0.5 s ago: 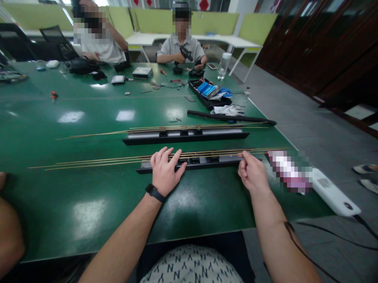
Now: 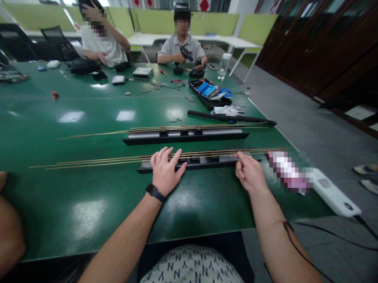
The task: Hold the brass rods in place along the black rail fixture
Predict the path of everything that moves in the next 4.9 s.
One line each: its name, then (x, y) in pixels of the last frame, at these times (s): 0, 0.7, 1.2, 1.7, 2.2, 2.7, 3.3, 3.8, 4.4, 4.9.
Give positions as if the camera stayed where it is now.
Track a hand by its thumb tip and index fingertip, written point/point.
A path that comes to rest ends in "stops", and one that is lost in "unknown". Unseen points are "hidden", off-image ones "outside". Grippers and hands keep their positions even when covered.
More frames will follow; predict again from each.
thin brass rod: (151, 160) (152, 161) (154, 161) (154, 161) (154, 160) (152, 161) (153, 161) (156, 160) (161, 159) (168, 159)

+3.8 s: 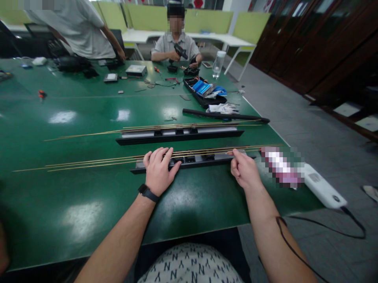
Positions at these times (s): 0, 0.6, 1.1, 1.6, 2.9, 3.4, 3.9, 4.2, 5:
thin brass rod: (151, 160) (156, 159) (163, 159) (167, 158) (171, 158) (165, 159) (157, 159) (156, 160) (147, 161)

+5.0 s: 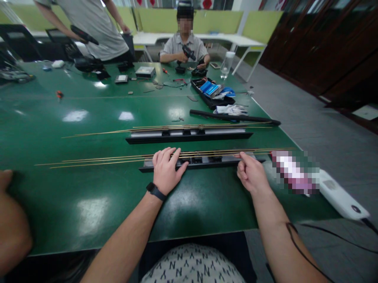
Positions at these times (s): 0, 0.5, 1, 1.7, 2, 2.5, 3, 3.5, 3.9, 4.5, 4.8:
thin brass rod: (155, 160) (151, 160) (146, 160) (143, 161) (143, 161) (140, 161) (137, 160) (137, 161) (136, 161) stops

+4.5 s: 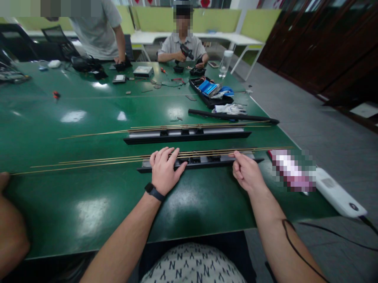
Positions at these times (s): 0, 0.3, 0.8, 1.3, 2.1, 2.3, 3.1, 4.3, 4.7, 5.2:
thin brass rod: (129, 163) (131, 162) (131, 161) (130, 162) (130, 162) (133, 162) (141, 162) (149, 161) (152, 161) (154, 160)
right hand: (234, 150)/(232, 156) (235, 150)/(233, 155) (234, 151)/(232, 155) (233, 151)/(233, 156) (229, 151)/(227, 156) (230, 151)/(229, 156) (247, 148)/(244, 154) (246, 149)/(244, 154) (241, 149)/(238, 154) (239, 149)/(237, 155)

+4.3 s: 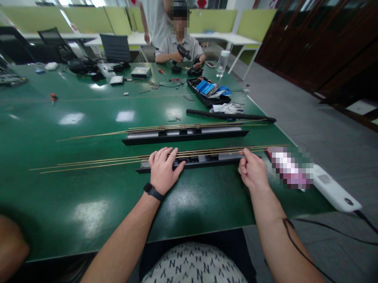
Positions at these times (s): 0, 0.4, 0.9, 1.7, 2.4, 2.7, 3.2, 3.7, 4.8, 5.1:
thin brass rod: (148, 161) (150, 161) (153, 160) (157, 159) (160, 160) (162, 159) (161, 159) (166, 158) (173, 157) (172, 157)

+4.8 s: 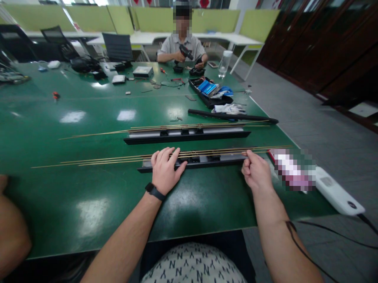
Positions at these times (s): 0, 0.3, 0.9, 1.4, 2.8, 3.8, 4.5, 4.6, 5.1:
thin brass rod: (174, 157) (174, 157) (175, 157) (175, 157) (182, 157) (180, 157) (183, 156) stops

